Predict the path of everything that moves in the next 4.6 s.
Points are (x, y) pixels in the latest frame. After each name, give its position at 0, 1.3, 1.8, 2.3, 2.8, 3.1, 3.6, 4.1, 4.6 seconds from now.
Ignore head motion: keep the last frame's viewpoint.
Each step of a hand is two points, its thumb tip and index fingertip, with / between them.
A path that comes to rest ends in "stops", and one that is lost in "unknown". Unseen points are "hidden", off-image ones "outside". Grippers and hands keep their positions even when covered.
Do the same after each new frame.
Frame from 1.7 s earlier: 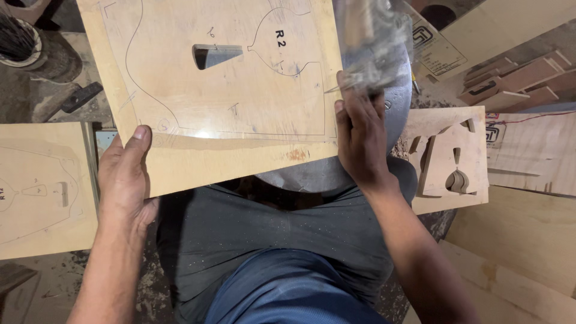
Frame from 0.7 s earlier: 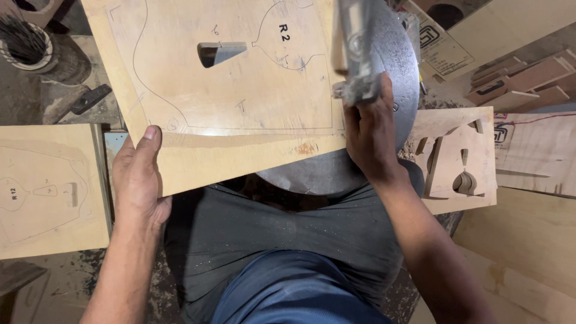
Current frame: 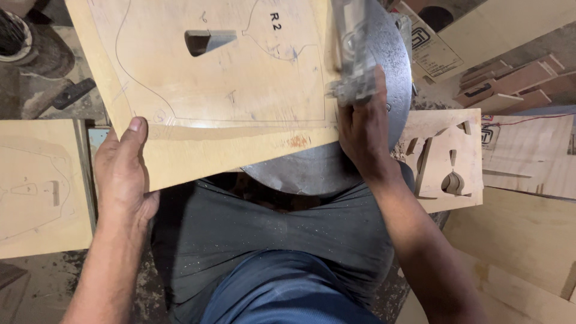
plywood board with clear R2 template and wedge-shaped hole: (212, 40) (203, 31) (202, 30) (199, 28) (189, 59) (193, 98) (250, 169) (254, 163) (253, 157)
left hand: (138, 122)/(147, 108) (133, 119)/(144, 105) (131, 116)/(137, 98) (132, 116)/(141, 100) unknown
right hand: (344, 92)/(342, 88) (351, 82)/(349, 71) (342, 79)/(346, 54) (355, 71)/(364, 51) (338, 56)/(344, 31) (346, 47)/(357, 27) (333, 28)/(356, 3) (338, 83)/(341, 72) (331, 69)/(328, 49)

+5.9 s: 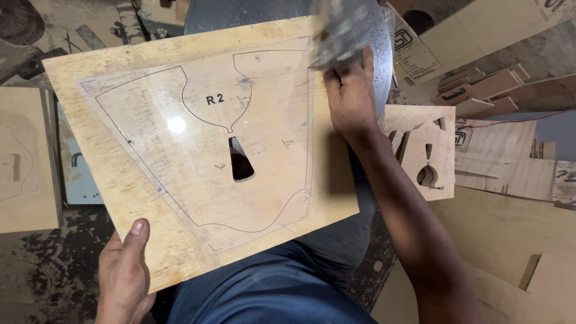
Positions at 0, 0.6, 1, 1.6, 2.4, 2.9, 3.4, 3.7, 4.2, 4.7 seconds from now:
plywood board with clear R2 template and wedge-shaped hole: (238, 153) (238, 149) (240, 149) (237, 146) (240, 141) (240, 139) (241, 137) (239, 135) (238, 131) (232, 129)
left hand: (140, 223)/(150, 210) (138, 221)/(150, 207) (138, 218)/(151, 203) (136, 216)/(148, 202) (140, 213)/(151, 199) (139, 212)/(151, 198) (139, 208)/(152, 197) (137, 206)/(149, 193) (146, 205)/(152, 190) (140, 204)/(143, 187)
right hand: (328, 68)/(324, 45) (329, 64)/(327, 42) (329, 65)/(333, 34) (333, 65)/(328, 43) (339, 49)/(364, 13) (367, 43)/(360, 21) (372, 36)/(366, 13) (375, 40)/(358, 17) (339, 60)/(346, 35) (340, 150)/(343, 122)

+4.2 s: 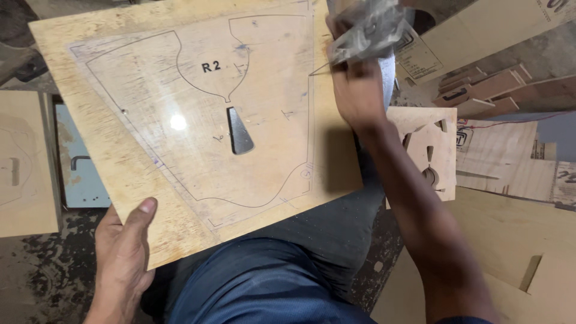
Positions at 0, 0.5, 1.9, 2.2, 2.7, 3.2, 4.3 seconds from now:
plywood board with clear R2 template and wedge-shaped hole: (238, 126) (231, 124) (231, 117) (230, 115) (231, 113) (232, 110) (230, 105)
left hand: (146, 200)/(152, 187) (140, 199)/(143, 183) (137, 192)/(143, 174) (141, 191)/(145, 175) (143, 186)/(147, 171) (144, 184)/(147, 168) (143, 182)/(151, 168)
right hand: (338, 55)/(344, 31) (339, 145)/(342, 116) (339, 139)/(340, 112) (339, 134)/(340, 108) (339, 130)/(340, 104) (340, 128)/(341, 102) (343, 122)/(340, 99)

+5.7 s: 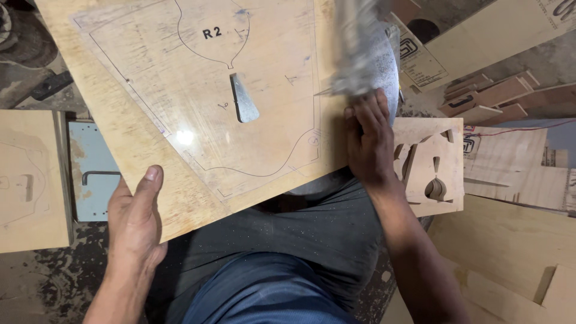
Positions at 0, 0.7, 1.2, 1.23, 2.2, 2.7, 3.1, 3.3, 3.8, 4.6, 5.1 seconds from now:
plywood board with clear R2 template and wedge-shaped hole: (241, 95) (241, 88) (242, 84) (242, 83) (241, 73) (240, 69) (239, 67) (239, 75) (245, 117) (256, 149) (255, 143)
left hand: (154, 170)/(159, 155) (153, 165)/(157, 151) (154, 160)/(157, 145) (154, 159)/(158, 145) (150, 151)/(157, 135) (149, 148)/(155, 132) (153, 149)/(154, 134) (169, 168)/(158, 154) (94, 130)/(70, 116) (158, 218)/(166, 204) (149, 205)/(159, 192)
right hand: (350, 111)/(351, 111) (354, 107)/(353, 113) (354, 103)/(357, 92) (354, 102)/(356, 89) (361, 97)/(358, 70) (357, 92)/(353, 78) (356, 88)/(358, 76) (348, 94)/(353, 81) (342, 83)/(366, 38) (342, 83)/(339, 59) (349, 84)/(356, 49)

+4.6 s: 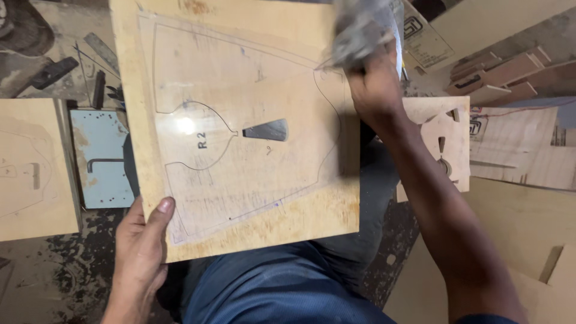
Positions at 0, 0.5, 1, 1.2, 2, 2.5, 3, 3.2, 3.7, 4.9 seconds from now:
plywood board with clear R2 template and wedge-shaped hole: (261, 131) (260, 125) (253, 109) (251, 101) (249, 71) (248, 61) (251, 56) (248, 52) (249, 49) (244, 52)
left hand: (167, 202)/(174, 188) (158, 189)/(166, 176) (137, 155)/(142, 143) (128, 137)/(128, 124) (118, 71)/(122, 59) (117, 48)/(127, 32) (117, 37)/(130, 36) (116, 31)/(126, 39) (113, 29)/(125, 40) (112, 44)/(119, 33)
right hand: (348, 62)/(345, 36) (355, 63)/(362, 24) (340, 59)/(378, 16) (346, 58)/(366, 21) (350, 54)/(379, 13) (352, 63)/(364, 20) (345, 56)/(381, 20) (346, 60)/(359, 18) (362, 47)/(392, 14) (372, 35)/(374, 30)

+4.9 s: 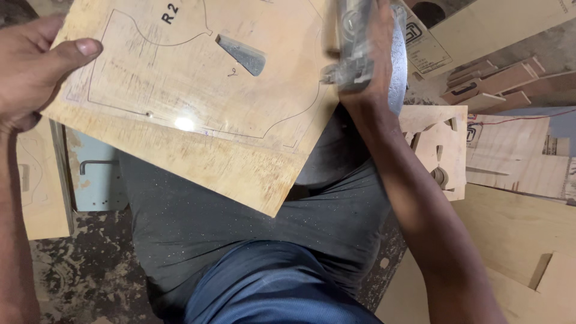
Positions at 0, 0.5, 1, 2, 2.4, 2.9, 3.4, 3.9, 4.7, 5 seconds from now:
plywood board with clear R2 template and wedge-shaped hole: (238, 53) (235, 54) (232, 65) (225, 61) (225, 76) (226, 88) (223, 96) (231, 104) (238, 110) (237, 110)
left hand: (94, 41)/(103, 29) (88, 52)/(102, 43) (98, 97)/(106, 85) (99, 103)/(111, 92) (114, 137)/(128, 127) (130, 167)/(137, 148) (141, 186)/(145, 169) (164, 203)/(168, 187) (190, 212)/(189, 194) (194, 215)/(195, 196)
right hand: (369, 40)/(372, 35) (360, 40)/(379, 16) (371, 4)/outside (307, 151)/(325, 120) (324, 146)/(332, 116) (334, 139)/(338, 110) (337, 131)/(339, 104) (346, 120)/(344, 94) (355, 104)/(349, 86) (357, 101)/(352, 86)

